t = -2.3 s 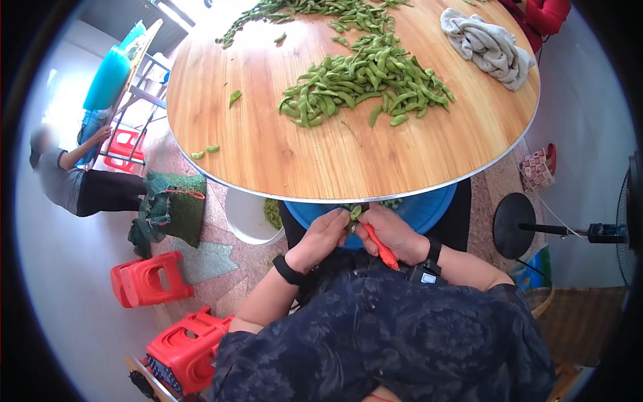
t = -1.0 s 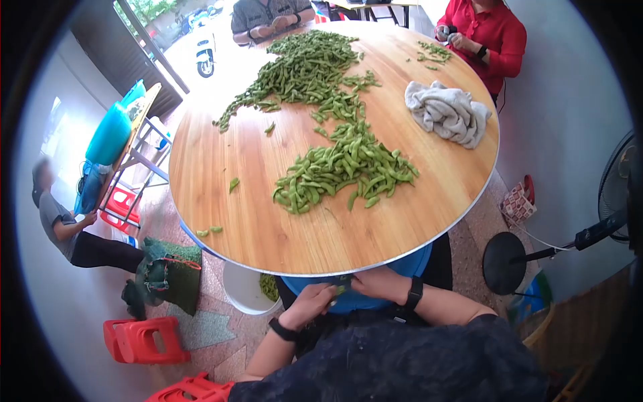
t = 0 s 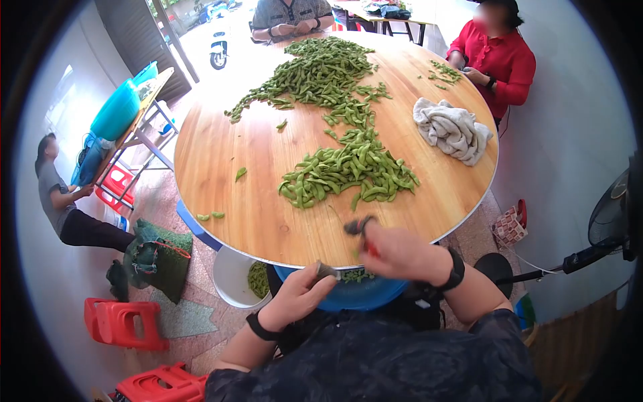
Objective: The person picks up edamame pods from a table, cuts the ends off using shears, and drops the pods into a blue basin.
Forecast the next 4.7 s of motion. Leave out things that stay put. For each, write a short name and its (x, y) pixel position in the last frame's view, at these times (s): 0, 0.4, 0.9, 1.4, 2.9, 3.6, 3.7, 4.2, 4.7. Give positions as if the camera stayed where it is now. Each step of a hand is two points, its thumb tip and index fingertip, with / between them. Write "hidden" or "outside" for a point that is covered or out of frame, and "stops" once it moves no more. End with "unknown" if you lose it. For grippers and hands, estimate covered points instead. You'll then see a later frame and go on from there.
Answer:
red-handled cutting tool: (370, 246) (362, 265) (354, 285) (363, 304) hidden (366, 276) (359, 285) (355, 289) (367, 309)
green edamame pod: (359, 250) (351, 300) (339, 288) (338, 288) hidden hidden hidden hidden hidden
left hand: (332, 281)/(336, 277) (352, 308)/(349, 319) (335, 293)/(336, 300) (335, 291)/(330, 303) (262, 285)/(270, 279) (344, 284)/(344, 294) (345, 290)/(343, 298) (339, 293)/(331, 296) (337, 284)/(342, 293)
right hand: (367, 248)/(362, 236) (366, 307)/(357, 291) (353, 291)/(356, 287) (347, 293)/(347, 291) (408, 185)/(412, 176) (364, 282)/(366, 277) (357, 290)/(361, 285) (353, 293)/(356, 291) (348, 287)/(344, 288)

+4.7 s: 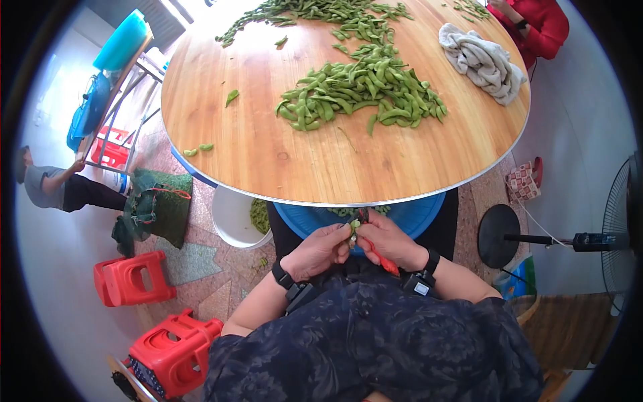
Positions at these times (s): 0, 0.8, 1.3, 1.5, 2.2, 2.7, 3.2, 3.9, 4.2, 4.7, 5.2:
red-handled cutting tool: (380, 256) (383, 248) (384, 244) (382, 243) (383, 241) (371, 234) (366, 227) (380, 245) (402, 221) (440, 101) (392, 204)
left hand: (346, 225)/(351, 235) (347, 221)/(350, 227) (337, 216)/(349, 216) (342, 223)/(354, 234) (348, 232)/(352, 241) (352, 237)/(348, 252) (351, 231)/(347, 239) (347, 223)/(352, 232) (233, 224)/(221, 215) (304, 241)/(311, 226) (369, 229)/(373, 219)
right hand: (358, 229)/(353, 230) (362, 220)/(357, 225) (366, 214)/(365, 226) (360, 220)/(360, 228) (369, 226)/(366, 228) (364, 233)/(367, 233) (362, 230)/(362, 224) (356, 220)/(358, 231) (395, 228)/(392, 218) (443, 109)/(441, 95) (374, 213)/(371, 182)

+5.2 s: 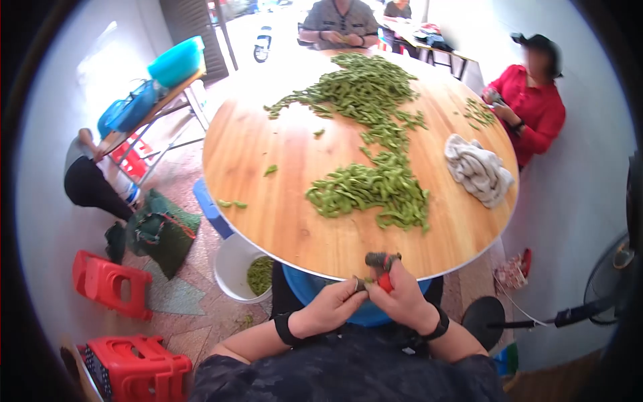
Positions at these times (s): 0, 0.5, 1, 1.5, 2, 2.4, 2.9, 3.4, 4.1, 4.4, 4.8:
red-handled cutting tool: (385, 281) (351, 309) (365, 308) (368, 315) (371, 321) (368, 321) (372, 318) (375, 312) (379, 302) (393, 292) (414, 277)
green edamame pod: (366, 281) (327, 302) (342, 296) (346, 291) (349, 297) (347, 294) (344, 295) (345, 297) (321, 297) hidden hidden
green edamame pod: (426, 226) (426, 226) (426, 226) (426, 226) (426, 226) (426, 226) (426, 226) (426, 226) (426, 226) (414, 238) (392, 258)
left hand: (363, 300)/(368, 293) (323, 305)/(326, 310) (339, 293)/(337, 301) (342, 294)/(341, 302) (341, 299)/(340, 308) (346, 300)/(340, 304) (343, 301)/(343, 311) (343, 303)/(342, 309) (316, 299)/(319, 296) (236, 273)/(226, 257) (337, 289)/(346, 281)
right hand: (370, 286)/(372, 264) (348, 312)/(349, 308) (346, 294)/(349, 298) (355, 296)/(356, 305) (356, 302)/(350, 301) (352, 296)/(347, 294) (352, 299)/(353, 300) (354, 297)/(354, 293) (375, 310)/(380, 302) (428, 222)/(439, 220) (397, 252)/(400, 234)

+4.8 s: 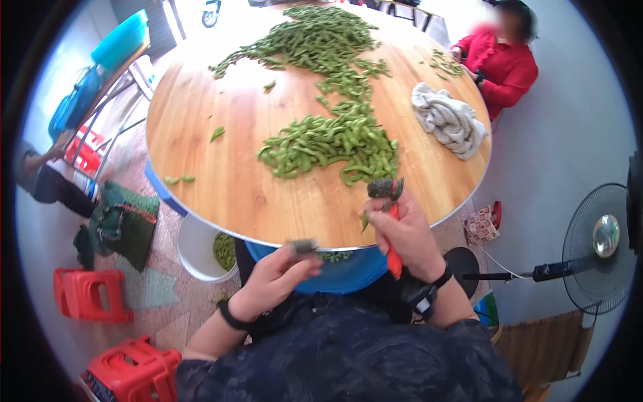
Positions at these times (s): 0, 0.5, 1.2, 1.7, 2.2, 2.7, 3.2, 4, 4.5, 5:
red-handled cutting tool: (393, 241) (358, 270) (346, 270) (355, 264) (364, 258) (388, 176) (374, 211) (345, 275) (343, 300) (338, 293)
green edamame pod: (365, 220) (326, 256) (330, 272) (324, 264) (258, 255) hidden hidden hidden hidden hidden
green edamame pod: hidden hidden hidden hidden hidden hidden (319, 219) (319, 264) (312, 272) (314, 262)
left hand: (306, 263)/(315, 251) (324, 265)/(330, 271) (327, 282)/(313, 286) (322, 260)/(332, 267) (259, 261)/(265, 267) (216, 257)/(213, 247) (320, 226)/(340, 220) (317, 276)/(319, 282) (305, 274)/(307, 289) (304, 260)/(304, 275)
right hand: (371, 214)/(371, 192) (350, 256)/(345, 256) (343, 275)/(345, 267) (343, 269)/(338, 264) (356, 261)/(352, 245) (380, 175)/(386, 165) (334, 244)/(333, 229) (335, 272)/(333, 271) (321, 280)/(315, 278) (319, 266)/(315, 267)

